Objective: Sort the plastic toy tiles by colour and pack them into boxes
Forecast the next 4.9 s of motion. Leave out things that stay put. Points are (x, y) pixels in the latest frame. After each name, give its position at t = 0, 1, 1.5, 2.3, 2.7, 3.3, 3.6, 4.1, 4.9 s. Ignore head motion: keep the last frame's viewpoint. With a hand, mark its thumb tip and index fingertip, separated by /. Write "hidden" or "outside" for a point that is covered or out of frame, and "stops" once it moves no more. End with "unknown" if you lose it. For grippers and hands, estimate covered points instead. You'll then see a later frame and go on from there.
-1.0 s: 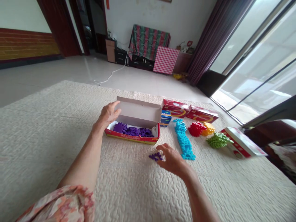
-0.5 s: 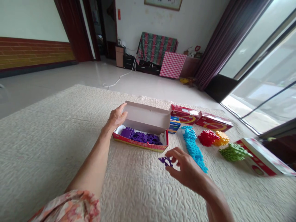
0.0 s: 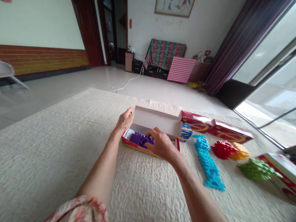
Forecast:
red and lime-green cardboard box: (151, 138) (152, 140) (152, 142) (154, 145) (153, 144) (154, 144) (149, 142) (122, 126) (129, 104)
blue cardboard box: (185, 132) (185, 132) (185, 132) (185, 132) (185, 132) (185, 132) (185, 132) (185, 132) (170, 127)
left hand: (132, 114)/(133, 107) (133, 108)/(134, 107) (130, 114)/(132, 111) (128, 126)/(132, 120) (126, 131)/(132, 128) (136, 140)/(137, 138) (138, 141)/(143, 141) (112, 128)/(115, 128) (125, 107)/(127, 106)
right hand: (150, 143)/(147, 137) (183, 125)/(188, 118) (189, 137)/(182, 128) (184, 143)/(179, 136) (181, 150)/(175, 144) (175, 153)/(172, 150) (169, 150)/(166, 147) (143, 134)/(141, 126) (175, 134)/(175, 125)

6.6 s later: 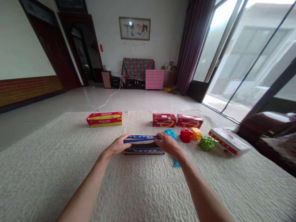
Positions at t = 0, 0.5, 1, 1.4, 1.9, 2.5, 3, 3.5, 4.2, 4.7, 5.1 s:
left hand: (130, 144)/(131, 135) (128, 128)/(126, 135) (130, 132)/(130, 129) (131, 139)/(132, 133) (129, 136)/(131, 130) (125, 133)/(130, 130) (129, 134)/(134, 133) stops
right hand: (156, 139)/(156, 138) (159, 136)/(156, 137) (159, 141)/(156, 136) (166, 134)/(162, 133) (163, 139)/(164, 139) (164, 139)/(162, 137) (164, 138)/(162, 136) (163, 139)/(159, 135) (177, 146)/(174, 147) (183, 163)/(177, 156) (183, 163)/(179, 157)

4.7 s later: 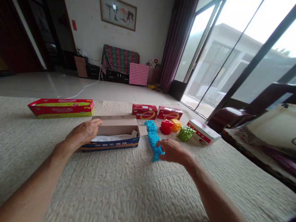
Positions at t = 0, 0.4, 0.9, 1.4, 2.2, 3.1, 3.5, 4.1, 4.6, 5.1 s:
blue triangular tile: (158, 154) (158, 154) (158, 154) (160, 159) stops
blue square tile with round hole: hidden hidden hidden hidden (157, 148) (102, 136) (98, 139) stops
left hand: (97, 126)/(103, 124) (97, 127)/(103, 125) (98, 127)/(104, 125) (98, 128)/(103, 126) (97, 125)/(103, 124) (91, 124)/(102, 121) (92, 124)/(102, 121) (92, 125)/(102, 123) stops
right hand: (162, 156)/(157, 149) (162, 156)/(158, 150) (164, 155)/(160, 154) (164, 159)/(160, 159) (161, 145)/(158, 143) (105, 130)/(106, 131) (103, 132)/(104, 132) (152, 126)/(151, 129) (161, 134)/(159, 136) (153, 122)/(150, 119)

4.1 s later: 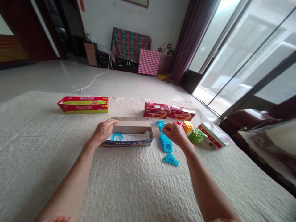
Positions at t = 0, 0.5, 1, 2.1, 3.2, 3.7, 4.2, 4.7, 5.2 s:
blue square tile with window cutouts: hidden (161, 123) (161, 124) (173, 133) (146, 158) (121, 132) (130, 133) (128, 137) (128, 137)
right hand: (164, 130)/(163, 132) (172, 136)/(169, 138) (164, 123)/(161, 119) (176, 134)/(174, 134) (151, 165)/(142, 157) (123, 137)/(119, 130) (132, 138)/(129, 132) (150, 125)/(149, 124) (169, 134)/(167, 133)

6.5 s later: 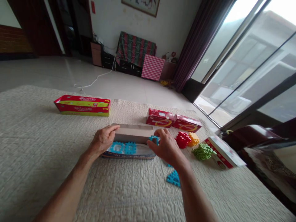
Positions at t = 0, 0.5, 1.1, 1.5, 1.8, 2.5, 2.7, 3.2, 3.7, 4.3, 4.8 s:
blue square tile with round hole: (154, 141) (144, 148) stops
blue square tile with round hole: hidden hidden (171, 161) (171, 161) (171, 161) (171, 162) (171, 162) (162, 166) (161, 168) (155, 155) (119, 142)
left hand: (114, 131)/(120, 128) (114, 131)/(120, 128) (115, 131)/(120, 128) (115, 132)/(120, 127) (114, 132)/(120, 128) (115, 132)/(120, 128) (115, 132)/(120, 128) (115, 132)/(119, 128) (115, 132)/(120, 128) (113, 130)/(119, 126) (110, 124)/(112, 117)
right hand: (151, 141)/(155, 137) (143, 141)/(149, 139) (176, 153)/(175, 154) (174, 168)/(170, 154) (174, 168)/(170, 155) (174, 168)/(171, 157) (174, 167)/(171, 157) (164, 163)/(161, 160) (163, 177)/(158, 163) (157, 163)/(153, 153) (120, 147)/(117, 138)

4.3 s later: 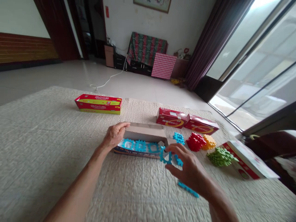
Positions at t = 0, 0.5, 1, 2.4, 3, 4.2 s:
blue square tile with round hole: (166, 155) (130, 140) (127, 143) stops
solid blue square tile: (179, 160) (179, 160) (179, 160) (154, 140) (142, 146) (142, 147)
left hand: (125, 127)/(130, 125) (122, 122)/(124, 116) (124, 123)/(125, 117) (125, 124)/(126, 119) stops
right hand: (168, 164)/(164, 153) (132, 144)/(128, 136) (175, 142)/(173, 140) (154, 144)/(152, 131) (147, 145)/(144, 135) (184, 155)/(180, 151)

